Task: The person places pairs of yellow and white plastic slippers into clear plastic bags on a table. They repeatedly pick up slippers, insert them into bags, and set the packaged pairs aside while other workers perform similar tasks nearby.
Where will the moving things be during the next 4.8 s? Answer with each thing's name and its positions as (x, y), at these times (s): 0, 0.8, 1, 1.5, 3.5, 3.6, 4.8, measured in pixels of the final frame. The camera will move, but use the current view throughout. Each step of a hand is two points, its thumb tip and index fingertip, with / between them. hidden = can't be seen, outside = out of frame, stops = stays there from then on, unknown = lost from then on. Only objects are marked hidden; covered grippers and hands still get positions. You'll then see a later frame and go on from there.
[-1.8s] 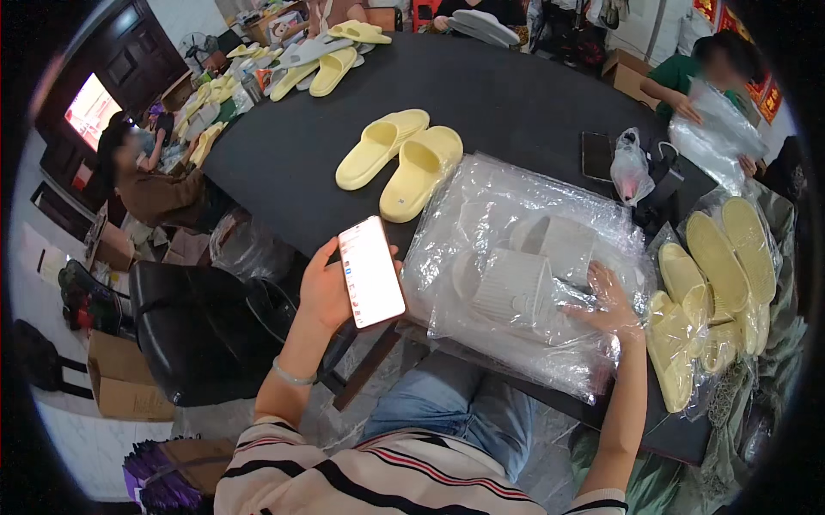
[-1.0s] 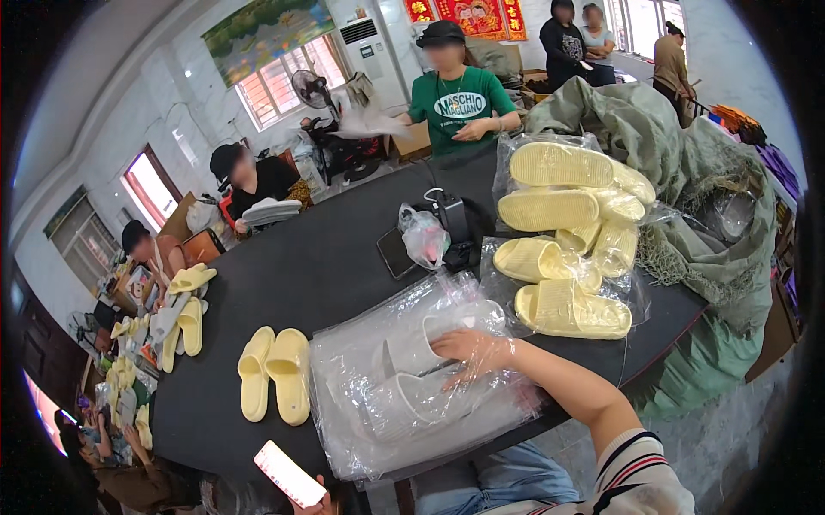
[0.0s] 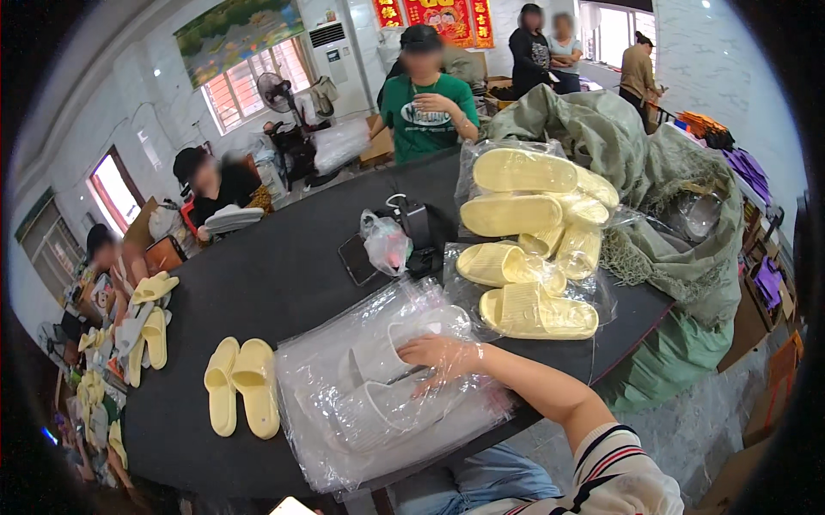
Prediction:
smartphone: (294, 509) outside outside hidden hidden hidden hidden
pair of white slippers: (389, 380) (387, 383) (385, 385) (381, 386) (368, 404) (369, 402) (530, 279)
left hand: outside/(307, 514) outside outside (317, 513)/(323, 505) (332, 424)/(318, 407) (332, 423)/(316, 405) (299, 451)/(287, 435)
right hand: (417, 394)/(400, 359) (427, 390)/(412, 356) (426, 391)/(408, 355) (425, 390)/(406, 355) (395, 409)/(376, 392) (389, 408)/(371, 391) (505, 293)/(499, 274)

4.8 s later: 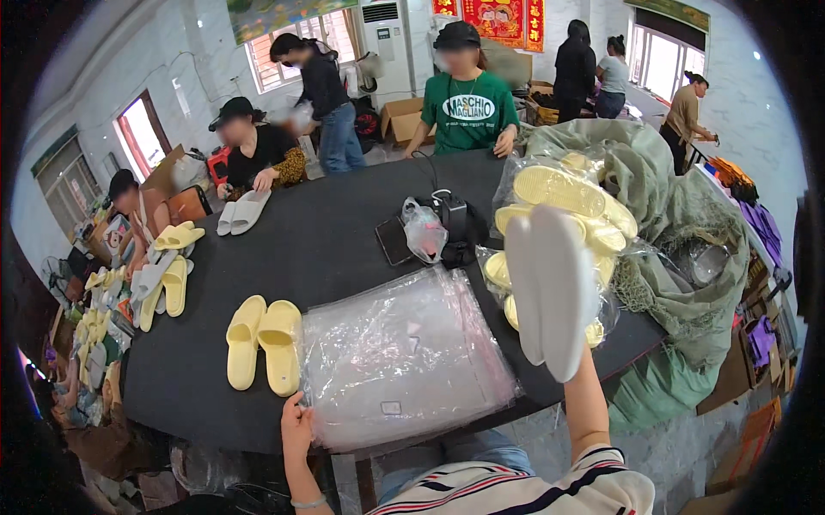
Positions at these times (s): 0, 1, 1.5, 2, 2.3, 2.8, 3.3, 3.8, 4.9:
pair of white slippers: (550, 290) (445, 363) (454, 366) (456, 366) (456, 365) (456, 364) (386, 356) (397, 370) (257, 341)
clear plastic bag: (402, 358) (376, 368) (377, 367) (377, 367) (376, 365) (393, 362) stops
left hand: (311, 412)/(302, 395) (310, 405)/(306, 396) (320, 415)/(295, 395) (313, 375)/(290, 354) (307, 327)/(300, 318) (359, 363)/(350, 340) (362, 372)/(350, 350) (375, 382)/(362, 366) (264, 333)/(268, 327)
right hand: (527, 298)/(525, 280) (460, 367)/(459, 356) (458, 365)/(461, 354) (456, 364)/(465, 356) (454, 364)/(461, 356) (455, 364)/(462, 356) (396, 350)/(408, 348) (457, 335)/(449, 330) (444, 352)/(443, 343)

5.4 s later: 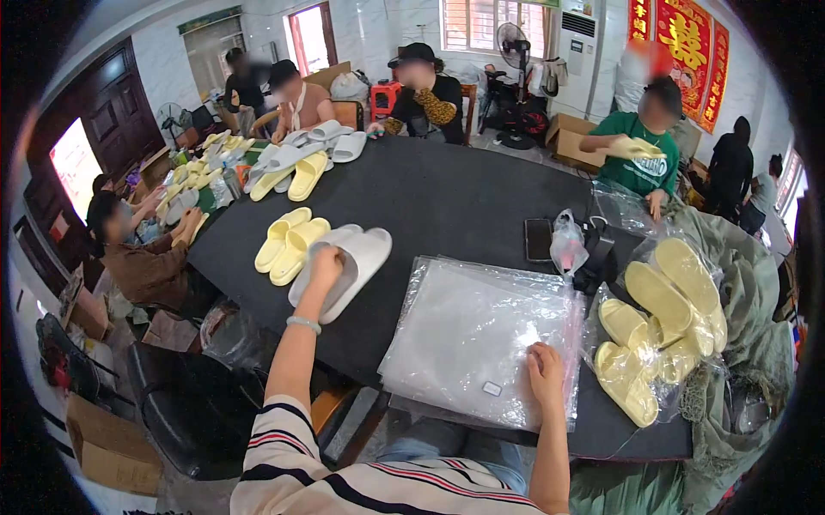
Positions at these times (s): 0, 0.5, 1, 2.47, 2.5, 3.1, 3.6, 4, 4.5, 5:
pair of white slippers: (343, 268) (349, 285) (296, 250) (279, 245) stops
pair of yellow slippers: (291, 243) (291, 243) (258, 227) stops
pair of yellow slippers: (627, 360) (627, 360) (627, 360) (627, 360) (627, 360) (629, 357) (530, 330) (510, 332) (514, 331) (507, 335)
clear plastic bag: (480, 340) (480, 340) (480, 340) (494, 345) (495, 346) (502, 342) hidden hidden hidden hidden
clear plastic bag: (629, 362) (629, 362) (629, 362) (629, 362) (629, 362) (629, 354) (533, 333) (513, 337) (508, 341) (500, 343)
left hand: (339, 257)/(341, 255) (359, 333)/(350, 306) (301, 285)/(282, 269) (414, 321)/(401, 292) (414, 324)/(403, 293) (446, 371)/(446, 329) (454, 376)/(447, 335) (444, 358)/(440, 329) (417, 351)/(417, 334) (405, 359)/(406, 342)
right hand: (531, 358)/(533, 349) (530, 363)/(534, 350) (530, 362)/(535, 349) (566, 394)/(583, 375) (572, 396)/(589, 377) (624, 379)/(639, 366) (536, 371)/(542, 348) (544, 406)/(556, 391) (574, 395)/(577, 389) (593, 400)/(585, 406)

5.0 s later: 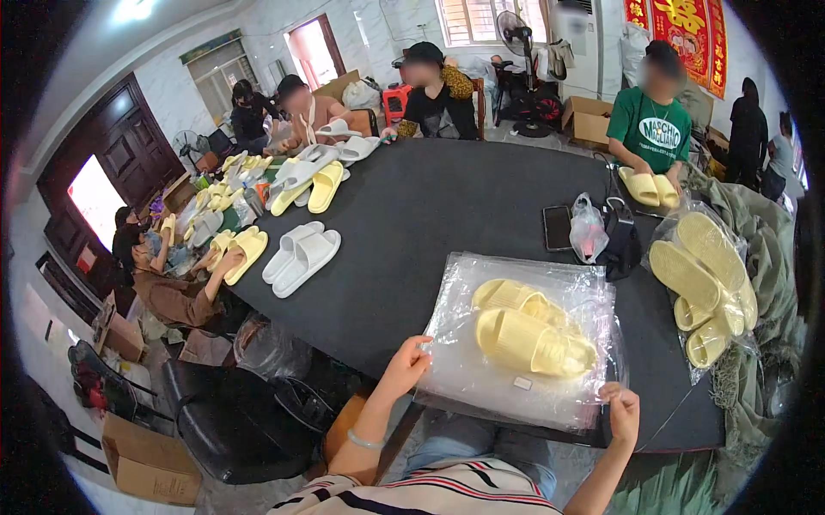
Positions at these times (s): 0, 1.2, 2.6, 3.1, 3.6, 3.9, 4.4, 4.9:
pair of yellow slippers: (531, 328) (517, 334) (626, 357) (607, 353) (588, 339) (526, 340) (509, 346) (511, 346)
left hand: (429, 359)/(430, 342) (484, 350)/(463, 316) (493, 358)/(473, 323) (478, 361)/(469, 331) (477, 365)/(470, 333) (472, 364)/(465, 334) (446, 352)/(446, 337) (522, 357)/(513, 328)
right hand: (621, 391)/(613, 398) (538, 352)/(543, 319) (634, 358)/(636, 339) (605, 343)/(607, 318) (597, 328)/(605, 324) (537, 334)/(550, 321) (553, 358)/(563, 339) (569, 359)/(567, 346)

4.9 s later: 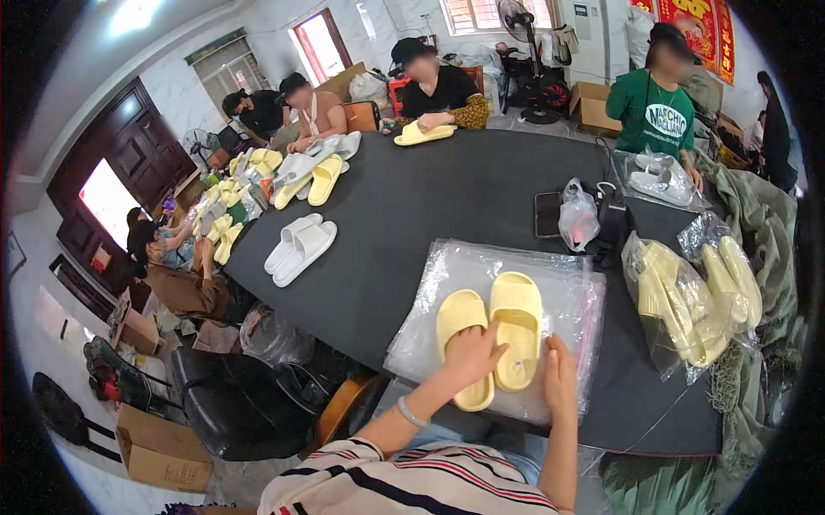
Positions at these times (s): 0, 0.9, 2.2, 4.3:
pair of yellow slippers: (490, 335) (354, 271) (306, 241) (306, 241)
pair of yellow slippers: (675, 303) (675, 303) (675, 303) (590, 329)
clear plastic bag: (672, 306) (672, 306) (672, 306) (610, 305)
left hand: (504, 346)/(495, 317) (370, 286)/(360, 269) (427, 297)/(427, 280) (437, 318)/(442, 299)
right hand: (553, 351)/(554, 338) (547, 365)/(549, 349) (587, 354)/(605, 336) (715, 317)/(695, 265)

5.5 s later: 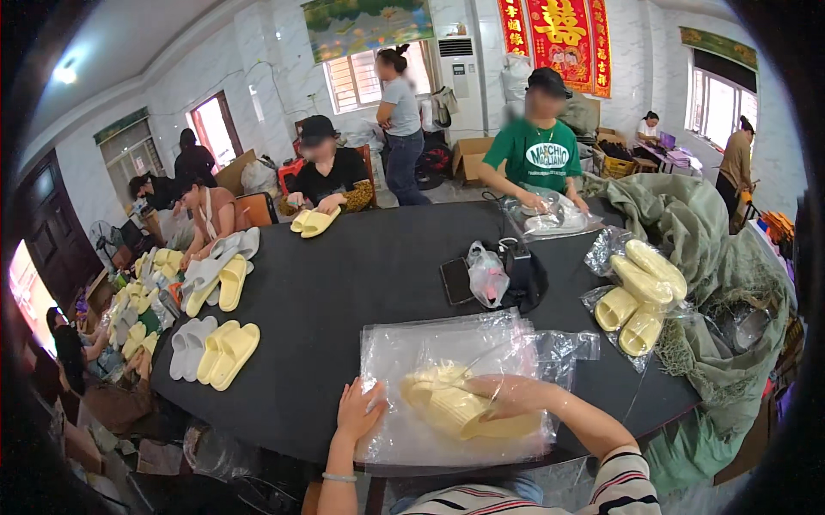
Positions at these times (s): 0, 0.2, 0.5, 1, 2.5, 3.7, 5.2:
pair of yellow slippers: (464, 403) (444, 399) (435, 404) (453, 380) (621, 355) stops
clear plastic bag: (483, 386) (463, 382) (445, 376) (455, 369) (452, 391) (446, 392) (444, 393)
left hand: (383, 406)/(378, 385) (386, 408)/(377, 385) (388, 411)/(373, 384) (371, 398)/(368, 377) (367, 389)/(372, 395) (365, 401)/(363, 400) (362, 337)/(359, 330)
right hand: (479, 419)/(462, 383) (457, 419)/(441, 378) (462, 401)/(441, 377) (482, 384)/(462, 371) (627, 361)/(628, 343) (533, 427)/(534, 423) (527, 331)/(507, 333)

